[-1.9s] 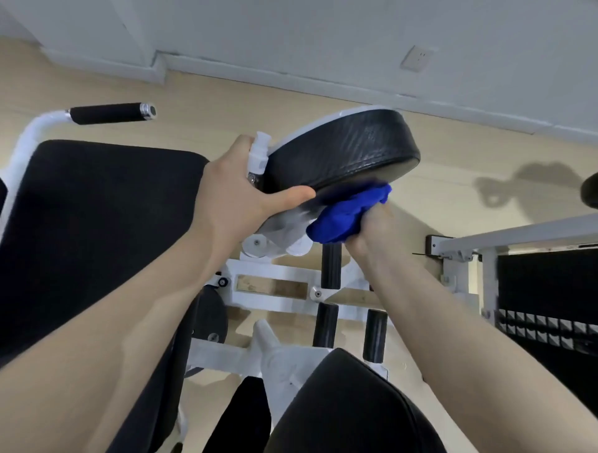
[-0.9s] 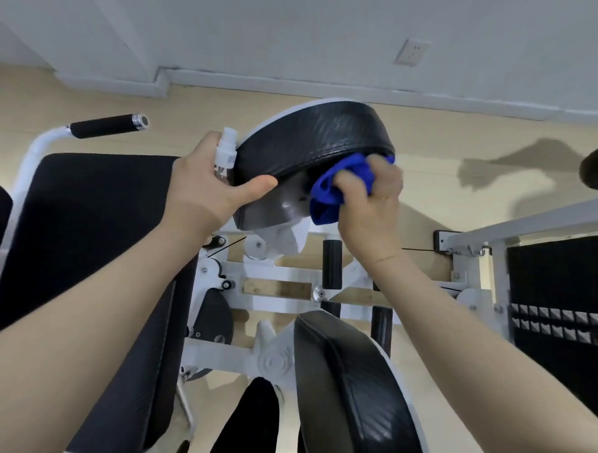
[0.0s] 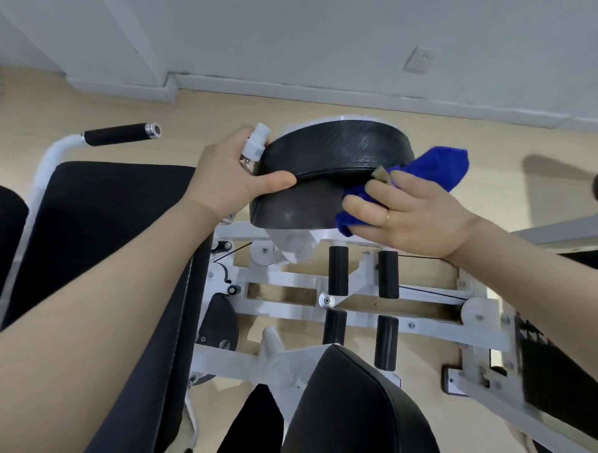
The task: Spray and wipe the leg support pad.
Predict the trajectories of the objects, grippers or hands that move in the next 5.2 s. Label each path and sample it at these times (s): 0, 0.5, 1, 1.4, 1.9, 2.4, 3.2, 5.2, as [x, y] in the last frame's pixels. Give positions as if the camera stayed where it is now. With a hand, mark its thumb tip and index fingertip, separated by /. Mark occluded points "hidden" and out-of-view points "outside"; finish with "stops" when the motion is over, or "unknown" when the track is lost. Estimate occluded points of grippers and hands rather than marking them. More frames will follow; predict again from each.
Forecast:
blue cleaning cloth: [420, 177] [396, 189] [367, 201] [359, 211] [347, 220] [341, 215] [347, 215] [417, 203]
small clear spray bottle: [249, 163] [233, 180] [227, 186] [241, 164] [256, 155] [257, 159] [239, 188] [248, 174]
black oval leg support pad: [329, 170] [323, 176] [324, 175] [341, 168] [351, 170] [350, 169] [328, 170] [339, 172]
left hand: [293, 176]/[271, 153] [260, 153]/[258, 165] [254, 156]/[254, 164] [278, 141]/[269, 145] [295, 169]/[289, 141] [293, 167]/[286, 143] [277, 194]/[263, 166] [276, 187]/[275, 151]
right hand: [358, 192]/[357, 202] [336, 212]/[331, 218] [318, 224]/[315, 229] [329, 233]/[338, 237] [340, 235]/[303, 229] [331, 236]/[328, 231] [312, 211]/[285, 208] [413, 163]/[410, 163]

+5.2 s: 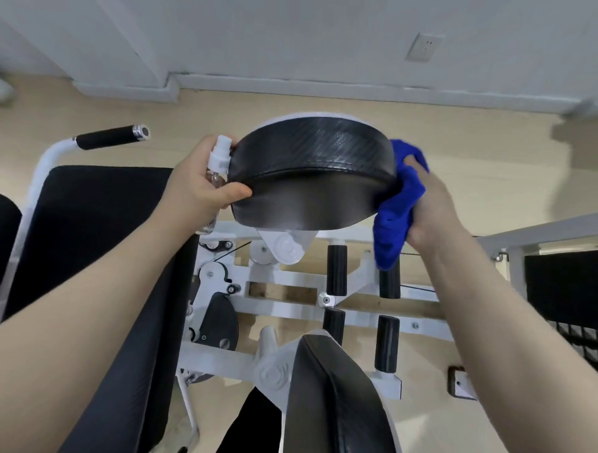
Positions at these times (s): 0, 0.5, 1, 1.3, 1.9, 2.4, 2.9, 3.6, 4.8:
blue cleaning cloth: [398, 204] [315, 192] [249, 243] [279, 217] [393, 186] [396, 198] [395, 193] [397, 230] [328, 409]
small clear spray bottle: [216, 177] [176, 223] [151, 238] [169, 213] [215, 192] [220, 187] [214, 193] [215, 192] outside
black oval leg support pad: [313, 173] [332, 167] [323, 165] [333, 164] [318, 178] [317, 183] [306, 178] [318, 178] [357, 236]
left hand: [245, 190]/[244, 152] [195, 205]/[216, 188] [170, 196]/[209, 197] [190, 170]/[221, 174] [227, 164]/[243, 154] [230, 156]/[252, 150] [222, 158]/[245, 156] [225, 164]/[246, 154] outside
right hand: [394, 161]/[389, 161] [235, 193]/[236, 183] [217, 263]/[211, 251] [237, 256]/[232, 245] [402, 146]/[394, 153] [404, 159]/[393, 156] [405, 149]/[398, 150] [411, 188]/[402, 186] outside

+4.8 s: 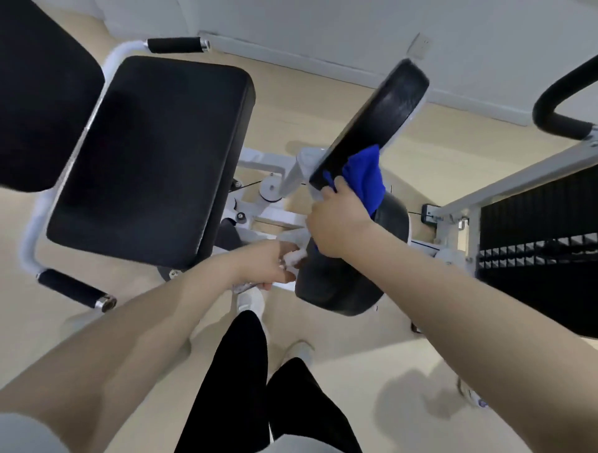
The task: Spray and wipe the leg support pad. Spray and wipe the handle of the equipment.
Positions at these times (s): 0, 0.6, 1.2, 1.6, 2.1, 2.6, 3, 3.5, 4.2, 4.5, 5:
blue cleaning cloth: [363, 179] [387, 240] outside outside outside outside outside [590, 388] outside outside [578, 353]
small clear spray bottle: [278, 267] [302, 238] outside hidden hidden hidden [581, 407] outside outside outside outside
black oval leg support pad: [374, 126] [362, 113] stops
left hand: [293, 276]/[297, 266] [315, 243]/[315, 238] outside outside [596, 416]/outside [567, 388]/[589, 358] [588, 418]/[593, 388] outside outside outside outside
right hand: [318, 227]/[326, 232] [404, 200]/[392, 207] outside outside outside outside outside/[578, 355] outside outside [585, 347]/[561, 359] [589, 355]/[563, 357]

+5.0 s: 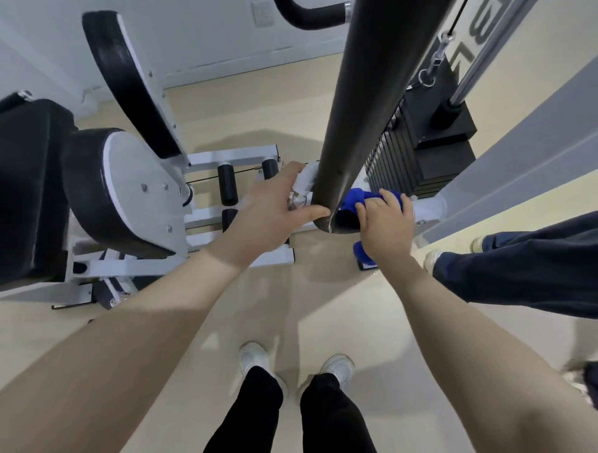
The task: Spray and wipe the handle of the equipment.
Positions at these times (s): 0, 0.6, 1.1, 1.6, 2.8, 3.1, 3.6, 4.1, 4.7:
blue cleaning cloth: [364, 204] [301, 252] [346, 243] [370, 242] [315, 254] [335, 208] [321, 242] [337, 224] [411, 286]
small clear spray bottle: [299, 193] [274, 201] [268, 236] [302, 199] [217, 240] [210, 240] [235, 224] [238, 205] hidden
left hand: [329, 203]/[314, 171] [298, 206]/[290, 186] [276, 240]/[274, 197] [317, 197]/[315, 158] [231, 239]/[227, 233] [226, 240]/[219, 240] [248, 227]/[244, 207] [252, 205]/[247, 201] [334, 162]/[322, 46]
right hand: [367, 200]/[362, 213] [344, 207]/[336, 221] [367, 216]/[364, 226] [371, 194]/[374, 209] [298, 193]/[305, 182] [330, 213]/[326, 209] [332, 197]/[318, 173] [367, 161]/[338, 160] [425, 139]/[408, 121]

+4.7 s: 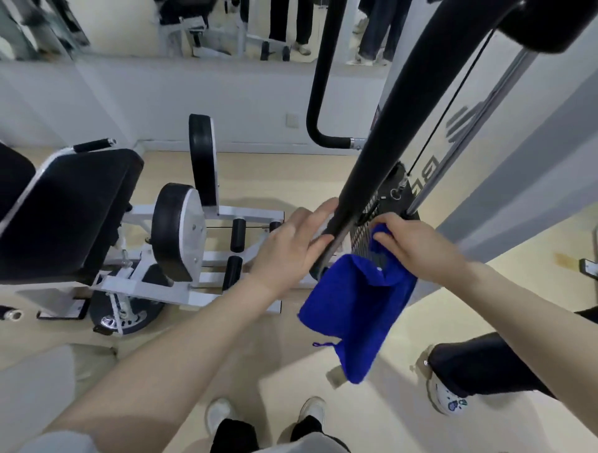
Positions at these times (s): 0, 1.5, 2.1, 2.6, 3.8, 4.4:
blue cleaning cloth: [360, 304] [393, 198] [413, 129] [399, 127] [336, 186] [246, 130]
small clear spray bottle: hidden [334, 192] [311, 151] [318, 134] [237, 154] [227, 116]
left hand: [331, 233]/[333, 195] [350, 189]/[344, 159] [324, 144]/[340, 125] [333, 130]/[348, 109] [258, 150]/[258, 145] [242, 111]/[244, 107]
right hand: [371, 232]/[368, 222] [433, 119]/[424, 122] [422, 21]/[392, 34] [425, 23]/[397, 41] [276, 145]/[269, 138] [245, 113]/[245, 108]

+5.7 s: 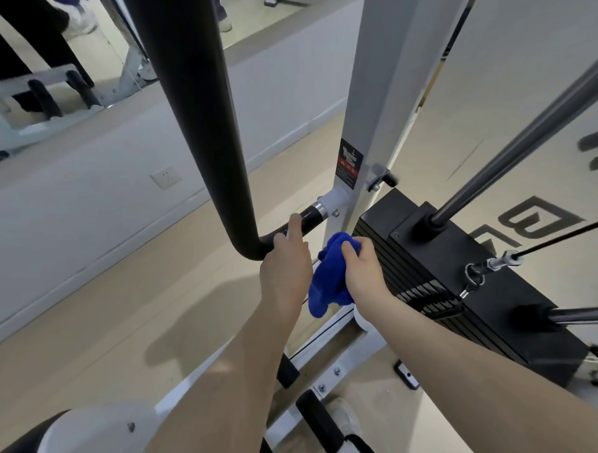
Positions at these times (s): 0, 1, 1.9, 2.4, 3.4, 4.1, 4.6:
blue cleaning cloth: [332, 274] [278, 262] [302, 218] [258, 239] [187, 202] [224, 250] [253, 279]
small clear spray bottle: hidden [219, 250] [214, 286] [202, 267] [77, 174] [87, 238] [154, 281]
left hand: [301, 241]/[294, 217] [246, 246]/[222, 226] [232, 283]/[210, 250] [212, 269]/[211, 231] [101, 155]/[11, 63] [98, 223]/[92, 188] [168, 272]/[163, 249]
right hand: [347, 243]/[347, 240] [294, 230]/[277, 220] [315, 224]/[304, 199] [276, 205]/[258, 181] [198, 203]/[141, 181] [216, 180]/[190, 166] [267, 283]/[248, 268]

